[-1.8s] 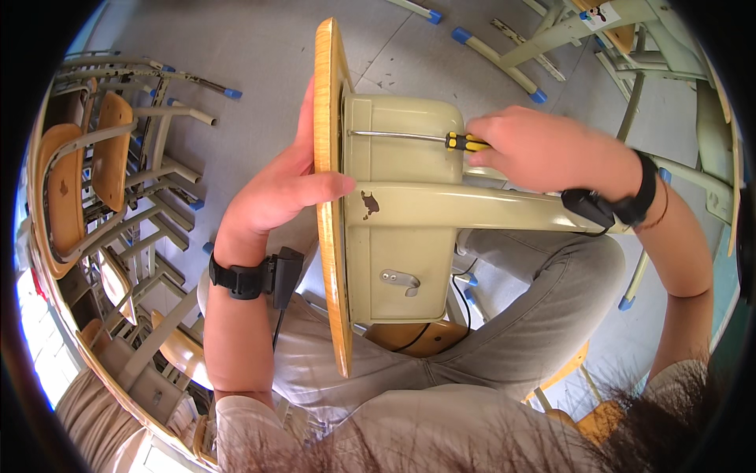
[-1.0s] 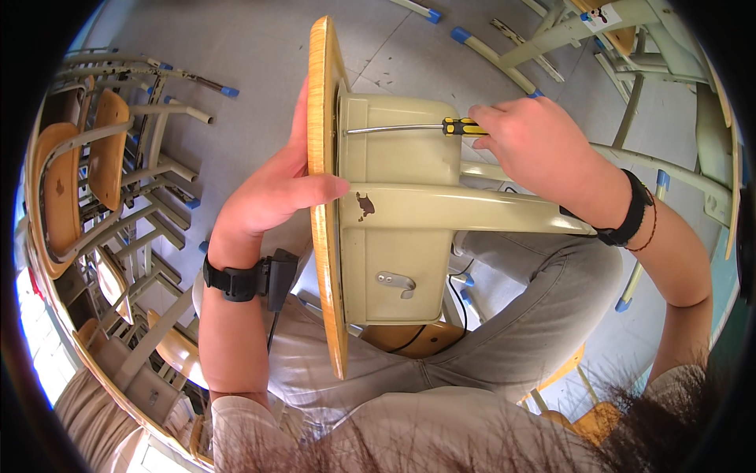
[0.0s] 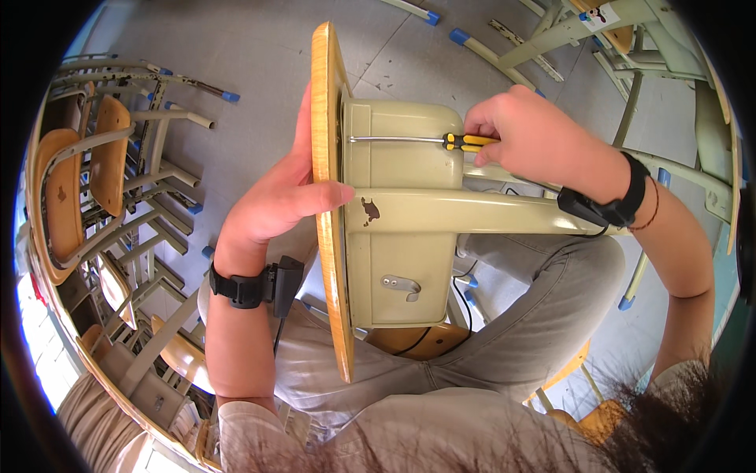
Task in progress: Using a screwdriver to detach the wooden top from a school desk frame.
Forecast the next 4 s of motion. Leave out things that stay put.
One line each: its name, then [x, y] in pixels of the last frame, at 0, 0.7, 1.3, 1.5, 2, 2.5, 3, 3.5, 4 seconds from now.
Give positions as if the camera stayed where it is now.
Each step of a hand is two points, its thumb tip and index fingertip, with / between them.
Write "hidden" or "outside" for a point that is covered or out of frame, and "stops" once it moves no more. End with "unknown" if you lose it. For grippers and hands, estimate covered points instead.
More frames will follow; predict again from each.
right hand: [486, 157]/[480, 136] [485, 168]/[483, 170] [477, 162]/[479, 143] [480, 167]/[488, 163] [482, 155]/[483, 137] [476, 167]/[478, 157] [467, 158]/[472, 138] [453, 162]/[467, 161] [449, 152]/[468, 152]

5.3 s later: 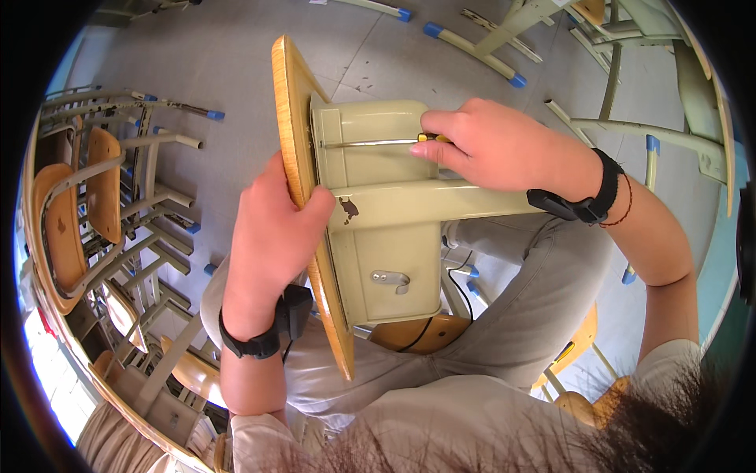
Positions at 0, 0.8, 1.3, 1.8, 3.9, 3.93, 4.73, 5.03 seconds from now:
yellow and black screwdriver: [411, 141] [467, 125] [420, 130] [392, 133] [382, 135] stops
wooden desk top: [310, 210] [361, 211] [316, 216] [291, 219] stops
beige metal desk frame: [402, 203] [448, 195] [414, 195] [390, 191] stops
left hand: [323, 186]/[312, 171] [362, 167]/[333, 133] [326, 170]/[295, 130] [310, 165]/[293, 144] unknown
right hand: [420, 147]/[450, 146] [468, 129]/[482, 129] [432, 143]/[445, 142] [406, 146]/[424, 141] [394, 143]/[403, 134] stops

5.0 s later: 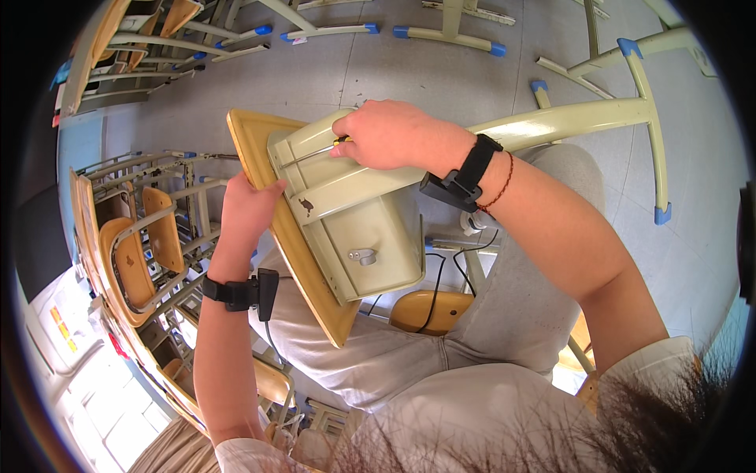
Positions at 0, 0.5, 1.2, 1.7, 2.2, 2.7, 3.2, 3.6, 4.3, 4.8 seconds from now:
yellow and black screwdriver: [331, 145] [328, 146] [328, 144] [321, 142] [338, 143] [342, 149] [390, 112] [428, 140] [407, 155] [409, 142]
wooden desk top: [283, 225] [281, 226] [281, 226] [282, 222] [284, 218] [282, 216] [293, 210] [294, 210] [282, 209] [282, 215]
beige metal desk frame: [361, 186] [360, 186] [361, 187] [357, 187] [351, 193] [347, 195] [347, 189] [383, 192] [369, 195] [371, 194]
left hand: [279, 181]/[275, 173] [279, 180]/[276, 172] [279, 182]/[275, 171] [282, 188]/[280, 169] [284, 204]/[288, 167] [284, 203]/[284, 161] [295, 192]/[274, 139] [295, 191]/[272, 138] [285, 192]/[266, 140] [265, 152]/[243, 106]
right hand: [336, 150]/[350, 139] [335, 149]/[347, 138] [337, 149]/[356, 136] [336, 149]/[355, 133] [344, 144]/[369, 130] [345, 154]/[372, 141] [401, 142]/[429, 120] [456, 180]/[443, 140] [439, 181]/[422, 146] [434, 185]/[430, 144]

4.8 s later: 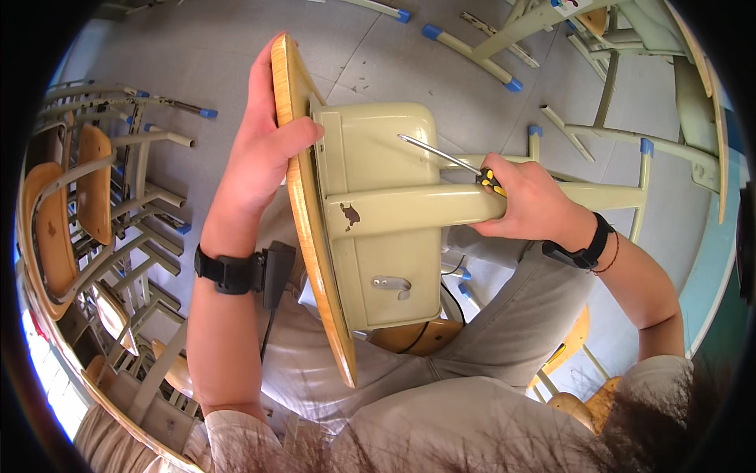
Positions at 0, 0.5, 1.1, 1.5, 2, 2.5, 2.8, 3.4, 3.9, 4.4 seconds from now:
yellow and black screwdriver: [467, 167] [459, 178] [466, 170] [509, 154] [476, 181] [496, 181] [501, 166] [513, 148] [512, 145] [508, 153]
wooden desk top: [308, 215] [310, 215] [311, 213] [299, 223] [251, 246] [265, 244] [273, 241] [276, 244] [277, 233] [284, 232]
beige metal desk frame: [403, 208] [402, 207] [403, 203] [395, 203] [366, 223] [384, 224] [393, 213] [408, 190] [413, 189] [403, 195]
left hand: [317, 118]/[294, 39] [312, 121]/[301, 40] [305, 122]/[293, 39] [296, 126]/[282, 45] [198, 178]/[188, 108] [216, 159]/[206, 90] [219, 157]/[209, 88] [227, 161]/[211, 85] [225, 158]/[210, 89] [248, 144]/[235, 74]
right hand: [478, 219]/[490, 178] [477, 215]/[482, 178] [476, 228]/[494, 175] [519, 216]/[529, 172] [504, 234]/[506, 187] [512, 228]/[514, 186] [520, 218]/[518, 171] [521, 207]/[522, 159] [518, 211]/[524, 155] [511, 208]/[526, 169]

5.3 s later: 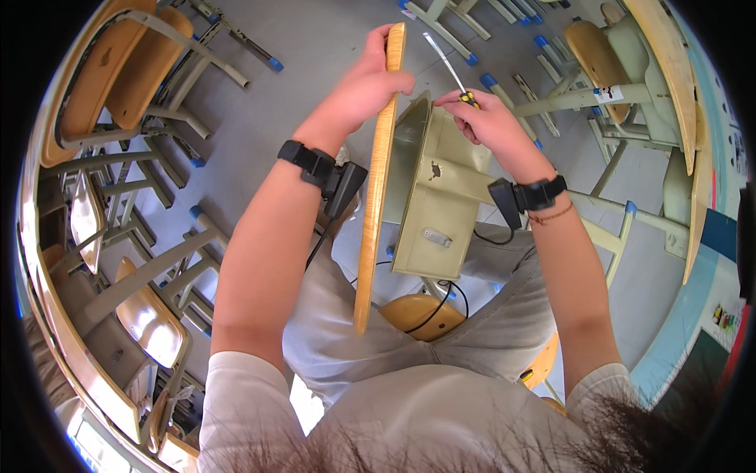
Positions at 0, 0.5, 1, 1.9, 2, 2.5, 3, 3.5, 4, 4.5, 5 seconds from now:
yellow and black screwdriver: [457, 82] [425, 80] [418, 87] [463, 99] [458, 103] [449, 100] [450, 101] [514, 95] [446, 67] [426, 82] [477, 80]
wooden desk top: [377, 177] [356, 173] [353, 174] [358, 174] [358, 173] [360, 174] [360, 177] [369, 166] [403, 124] [411, 102] [390, 144]
left hand: [408, 81]/[400, 31] [383, 75]/[371, 26] [375, 74]/[365, 27] [369, 76]/[369, 28] [370, 76]/[369, 28] [369, 75]/[369, 26] [368, 76]/[368, 28] [369, 77]/[370, 26] [395, 87]/[374, 32] [410, 83]/[372, 30] [385, 87]/[380, 29]
right hand: [445, 104]/[435, 105] [425, 103]/[430, 115] [423, 119]/[432, 117] [443, 124]/[442, 118] [439, 127]/[438, 121] [434, 119]/[433, 120] [439, 122]/[442, 127] [503, 110]/[511, 116] [448, 84]/[454, 81] [434, 91]/[436, 91] [483, 96]/[489, 103]

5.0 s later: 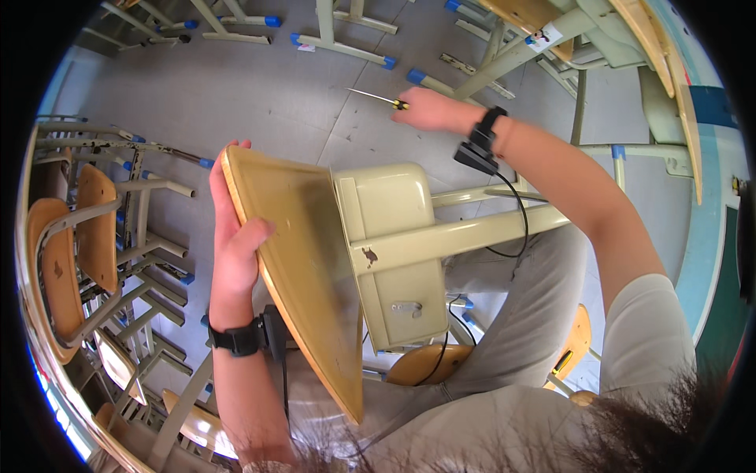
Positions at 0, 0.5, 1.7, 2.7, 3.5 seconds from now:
yellow and black screwdriver: [387, 101] [515, 193] [488, 181] [421, 189] hidden
wooden desk top: [305, 263] [314, 285] [326, 278] [319, 282] [330, 279]
beige metal desk frame: [413, 246] [422, 253] [413, 223] [393, 223] hidden
left hand: [267, 215]/[239, 139] [271, 201]/[239, 151] [322, 243]/[307, 195] [321, 249]/[306, 198] [346, 238]/[331, 199]
right hand: [400, 117]/[413, 118] [510, 208]/[524, 212] [478, 194]/[479, 188] [423, 212]/[438, 209] unknown

